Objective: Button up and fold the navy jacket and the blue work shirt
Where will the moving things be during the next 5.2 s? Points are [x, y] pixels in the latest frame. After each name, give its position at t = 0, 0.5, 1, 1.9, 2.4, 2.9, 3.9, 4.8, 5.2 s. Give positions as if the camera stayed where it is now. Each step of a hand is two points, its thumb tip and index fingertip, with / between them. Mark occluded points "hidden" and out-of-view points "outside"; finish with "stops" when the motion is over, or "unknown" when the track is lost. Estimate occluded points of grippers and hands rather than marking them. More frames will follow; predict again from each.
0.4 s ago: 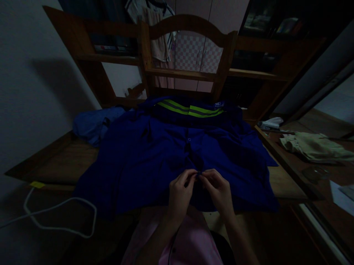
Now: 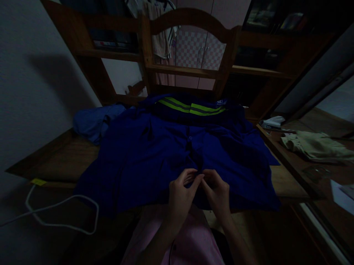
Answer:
left hand: [200, 176]/[199, 172] [195, 173]/[192, 176] [197, 176]/[193, 179] [195, 174]/[195, 174] [201, 180]/[198, 173] [196, 180]/[199, 176] [197, 177]/[197, 175] stops

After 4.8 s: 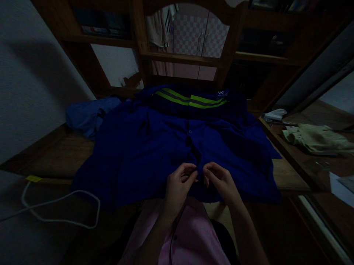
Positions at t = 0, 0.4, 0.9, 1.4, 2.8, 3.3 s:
left hand: [197, 172]/[197, 169] [198, 171]/[197, 168] [198, 171]/[198, 167] [198, 170]/[198, 166] [199, 171]/[198, 166] [184, 189]/[180, 172]
right hand: [205, 169]/[204, 173] [204, 171]/[204, 172] [205, 170]/[204, 172] [205, 168]/[204, 172] [204, 168]/[204, 171] [231, 180]/[232, 176]

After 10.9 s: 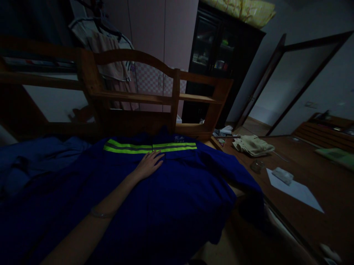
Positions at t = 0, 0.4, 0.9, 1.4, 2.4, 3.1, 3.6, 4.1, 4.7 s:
navy jacket with reflective stripes: hidden [146, 192] [143, 197] [132, 198] [137, 202] [139, 202] [136, 202] [140, 202] [139, 198]

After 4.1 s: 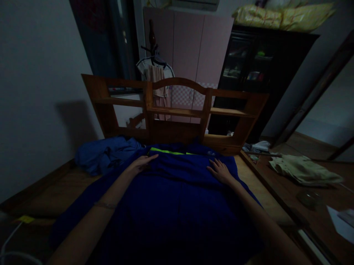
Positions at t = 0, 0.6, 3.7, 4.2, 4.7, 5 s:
navy jacket with reflective stripes: [170, 197] [171, 193] [177, 199] [183, 198] [184, 196] [184, 195]
left hand: [159, 156]/[157, 161] [158, 154]/[159, 144] [164, 140]/[167, 140] [153, 150]/[151, 150] unknown
right hand: [208, 168]/[211, 160] [215, 164]/[220, 153] unknown

